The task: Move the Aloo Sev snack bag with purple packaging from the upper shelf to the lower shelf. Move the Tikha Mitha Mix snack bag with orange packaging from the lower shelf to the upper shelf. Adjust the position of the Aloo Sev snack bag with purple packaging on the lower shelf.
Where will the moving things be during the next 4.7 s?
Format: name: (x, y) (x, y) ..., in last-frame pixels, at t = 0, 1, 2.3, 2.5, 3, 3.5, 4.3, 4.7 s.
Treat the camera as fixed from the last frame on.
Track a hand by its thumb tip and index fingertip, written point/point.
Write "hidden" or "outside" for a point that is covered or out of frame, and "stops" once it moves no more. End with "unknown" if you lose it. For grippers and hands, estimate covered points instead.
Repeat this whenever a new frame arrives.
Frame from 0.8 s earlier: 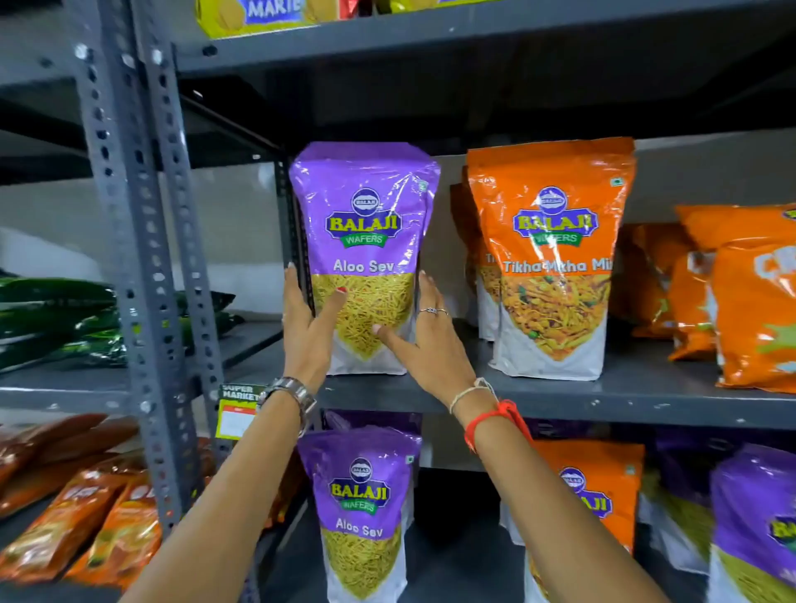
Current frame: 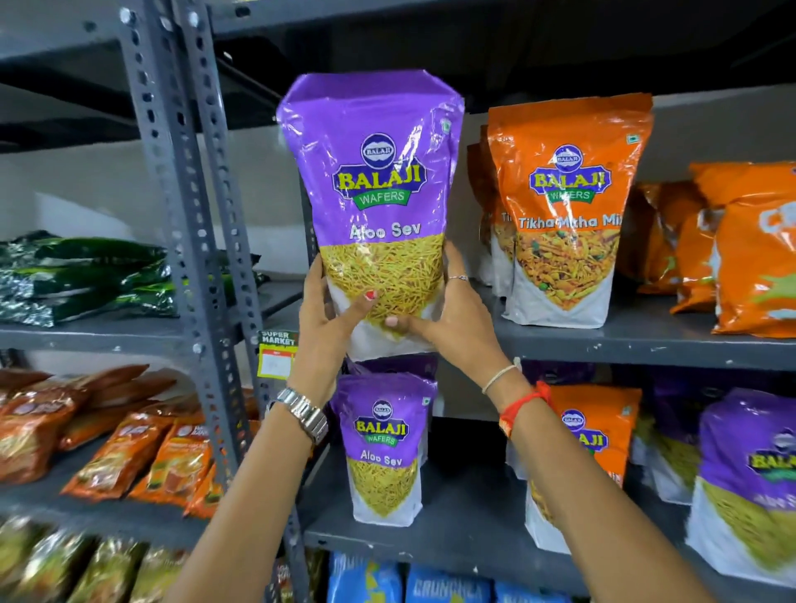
purple Aloo Sev snack bag: (377, 214) (447, 445) (460, 453) stops
orange Tikha Mitha Mix snack bag: (587, 458) (587, 458) (568, 454) (570, 469) (508, 402) (397, 200) (382, 218) (385, 274)
left hand: (372, 296)/(339, 253) (464, 528)/(416, 483) (555, 520)/(541, 490) (557, 542)/(541, 507) (497, 501)/(467, 447) (386, 296)/(340, 239) (364, 275)/(346, 236) (382, 343)/(382, 327)
right hand: (378, 321)/(432, 239) (469, 537)/(487, 466) (578, 543)/(605, 496) (584, 565)/(611, 516) (541, 524)/(580, 453) (422, 319)/(470, 254) (389, 290)/(422, 256) (458, 337)/(469, 317)

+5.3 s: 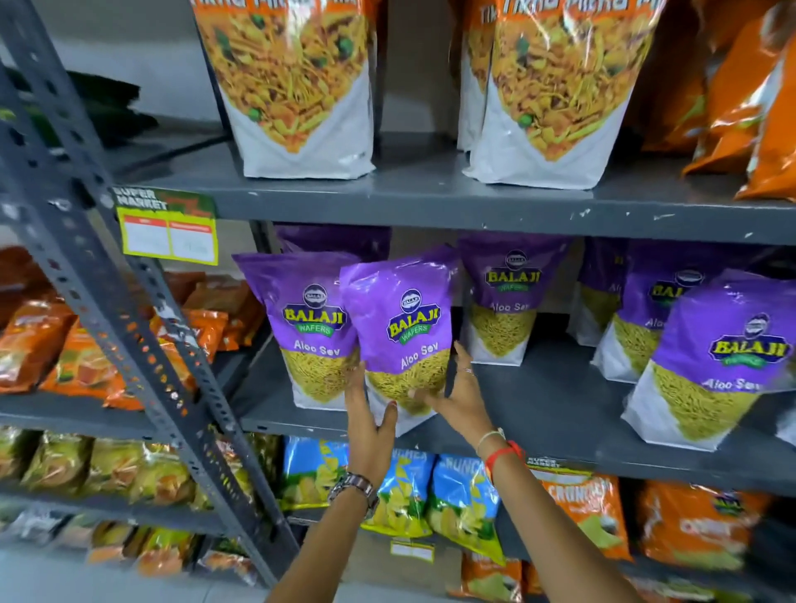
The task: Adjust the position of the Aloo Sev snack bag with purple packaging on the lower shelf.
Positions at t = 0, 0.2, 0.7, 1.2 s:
purple Aloo Sev snack bag: (403, 338) (403, 337) (457, 322) (520, 341)
left hand: (396, 401)/(364, 357) (406, 394)/(369, 354) (437, 387)/(412, 335) (493, 392)/(472, 345)
right hand: (407, 397)/(441, 344) (406, 401)/(432, 349) (464, 383)/(489, 349) (520, 399)/(553, 371)

